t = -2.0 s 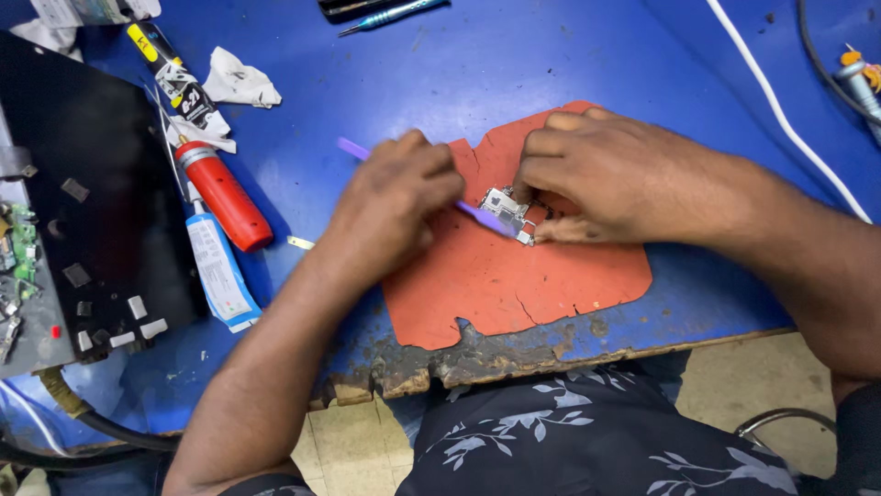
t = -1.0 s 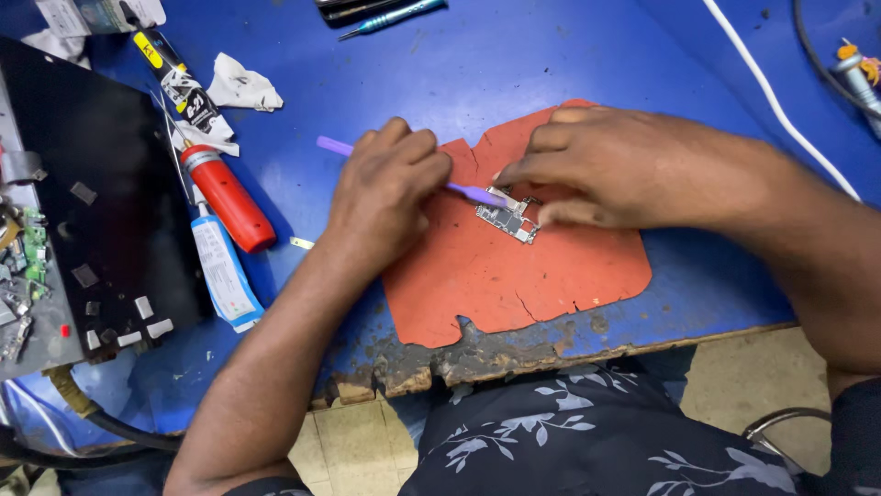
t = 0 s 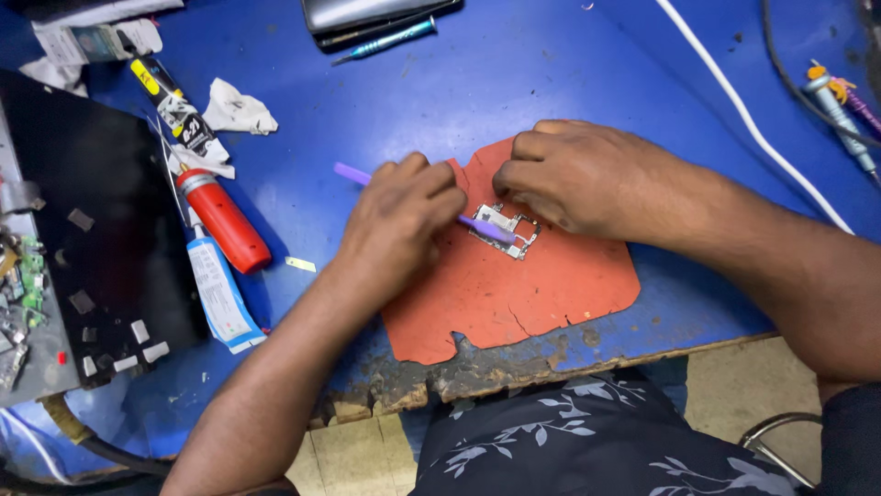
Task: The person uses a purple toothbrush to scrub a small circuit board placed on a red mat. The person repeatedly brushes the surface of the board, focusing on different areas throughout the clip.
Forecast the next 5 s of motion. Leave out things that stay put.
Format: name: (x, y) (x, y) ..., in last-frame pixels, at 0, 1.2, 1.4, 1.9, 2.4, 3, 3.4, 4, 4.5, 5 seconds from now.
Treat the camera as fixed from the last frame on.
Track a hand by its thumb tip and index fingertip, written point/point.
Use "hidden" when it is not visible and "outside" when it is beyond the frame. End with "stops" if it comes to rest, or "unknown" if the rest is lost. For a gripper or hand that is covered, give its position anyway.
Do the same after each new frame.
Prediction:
purple toothbrush: (471, 223) (465, 209) (480, 220) (491, 224) (455, 197) (458, 210) (462, 208) (452, 207) (484, 231) (465, 212)
left hand: (428, 223)/(441, 212) (437, 217)/(450, 207) (447, 227)/(462, 214) (441, 237)/(456, 220) (423, 216)/(444, 199) (417, 222)/(436, 208) (425, 222)/(441, 206) (421, 217)/(432, 206) (430, 239)/(446, 224) (433, 220)/(445, 209)

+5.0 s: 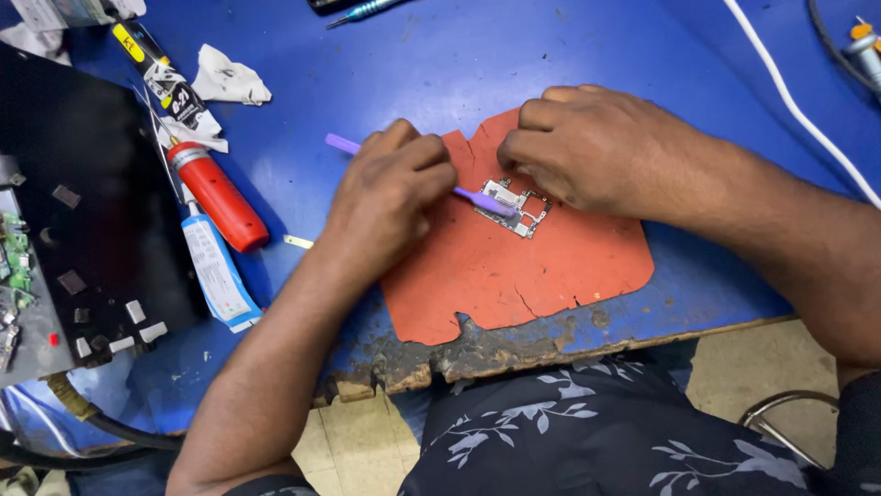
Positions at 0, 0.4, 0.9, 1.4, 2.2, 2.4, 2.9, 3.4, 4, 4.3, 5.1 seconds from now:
purple toothbrush: (469, 196) (485, 207) (468, 191) (490, 200) (475, 191) (469, 187) (486, 198) (463, 188) (477, 202) (482, 213) (470, 193)
left hand: (435, 204)/(448, 193) (435, 219)/(452, 195) (434, 205)/(444, 193) (441, 199)/(454, 190) (442, 199)/(455, 185) (435, 197)/(454, 182) (439, 203)/(449, 192) (426, 192)/(435, 188) (440, 204)/(446, 196) (438, 225)/(451, 200) (436, 202)/(444, 192)

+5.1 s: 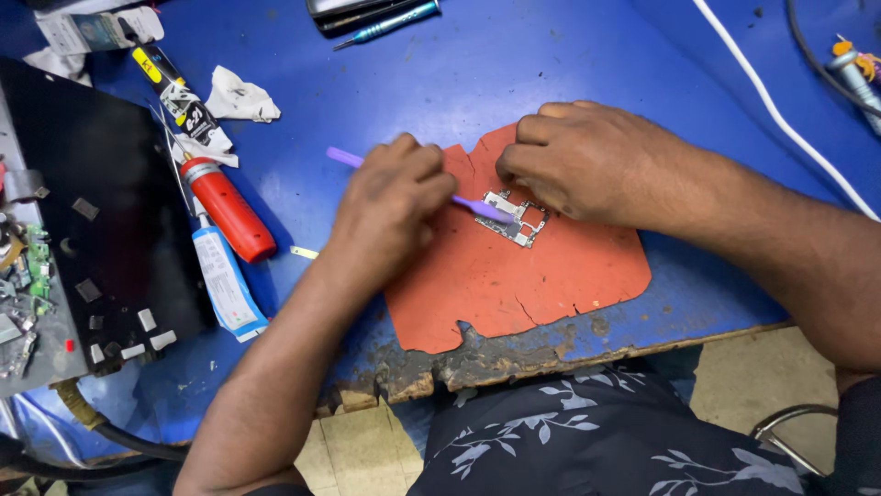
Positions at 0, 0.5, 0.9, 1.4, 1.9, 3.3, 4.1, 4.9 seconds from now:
purple toothbrush: (468, 204) (484, 208) (463, 196) (492, 216) (471, 198) (481, 206) (470, 200) (491, 202)
left hand: (435, 213)/(443, 203) (447, 212)/(454, 204) (439, 202)/(446, 194) (449, 204)/(455, 202) (442, 205)/(450, 193) (449, 209)/(458, 199) (445, 206)/(455, 196) (462, 208)/(465, 200)

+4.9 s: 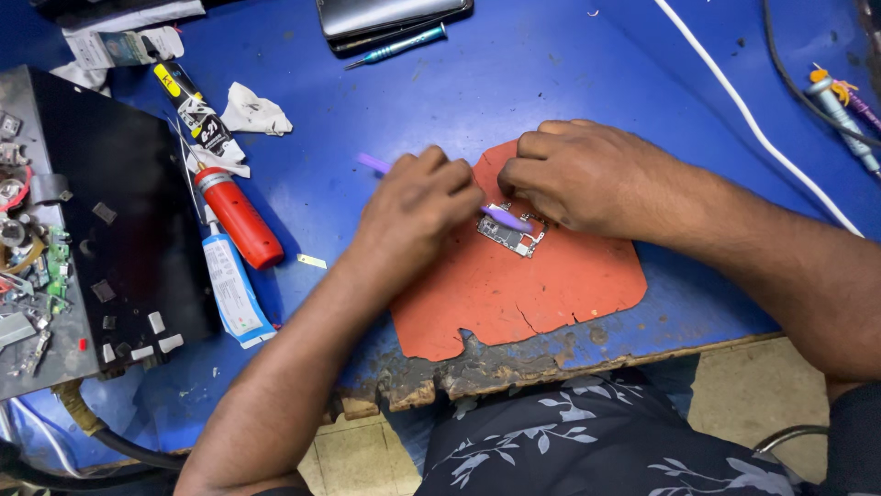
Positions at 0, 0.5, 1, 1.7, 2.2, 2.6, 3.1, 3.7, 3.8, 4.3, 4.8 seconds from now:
purple toothbrush: (491, 212) (494, 218) (477, 201) (493, 216) (473, 204) (485, 214) (472, 207) (475, 210) (479, 215) (483, 224) (496, 234)
left hand: (463, 217)/(466, 210) (459, 215)/(462, 210) (458, 206)/(457, 201) (459, 215)/(457, 208) (452, 208)/(455, 202) (453, 215)/(453, 210) (452, 213)/(448, 207) (453, 212)/(456, 205) (453, 220)/(451, 213) (457, 225)/(460, 220) (457, 233)/(469, 222)

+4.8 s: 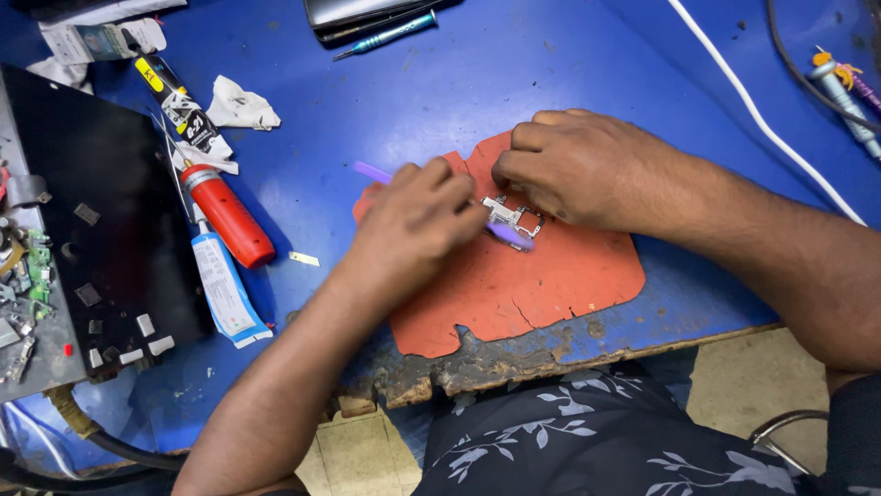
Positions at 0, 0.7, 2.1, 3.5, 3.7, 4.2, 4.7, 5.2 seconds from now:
purple toothbrush: (494, 227) (494, 226) (470, 209) (485, 228) (464, 211) (467, 215) (472, 211) (487, 218)
left hand: (454, 226)/(466, 215) (455, 228)/(461, 215) (427, 210)/(441, 200) (448, 218)/(449, 216) (434, 210)/(439, 205) (432, 215)/(440, 207) (446, 214)/(449, 208) (451, 216)/(456, 212)

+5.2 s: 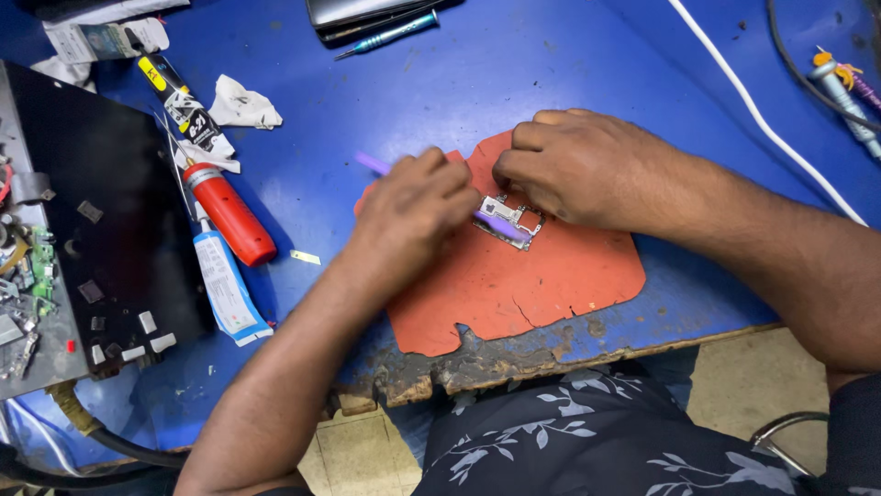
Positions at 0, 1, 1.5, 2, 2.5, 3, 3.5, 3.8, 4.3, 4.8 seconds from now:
purple toothbrush: (487, 218) (475, 208) (492, 216) (479, 208) (487, 213) (470, 209) (496, 225) (493, 221) (472, 206) (495, 221)

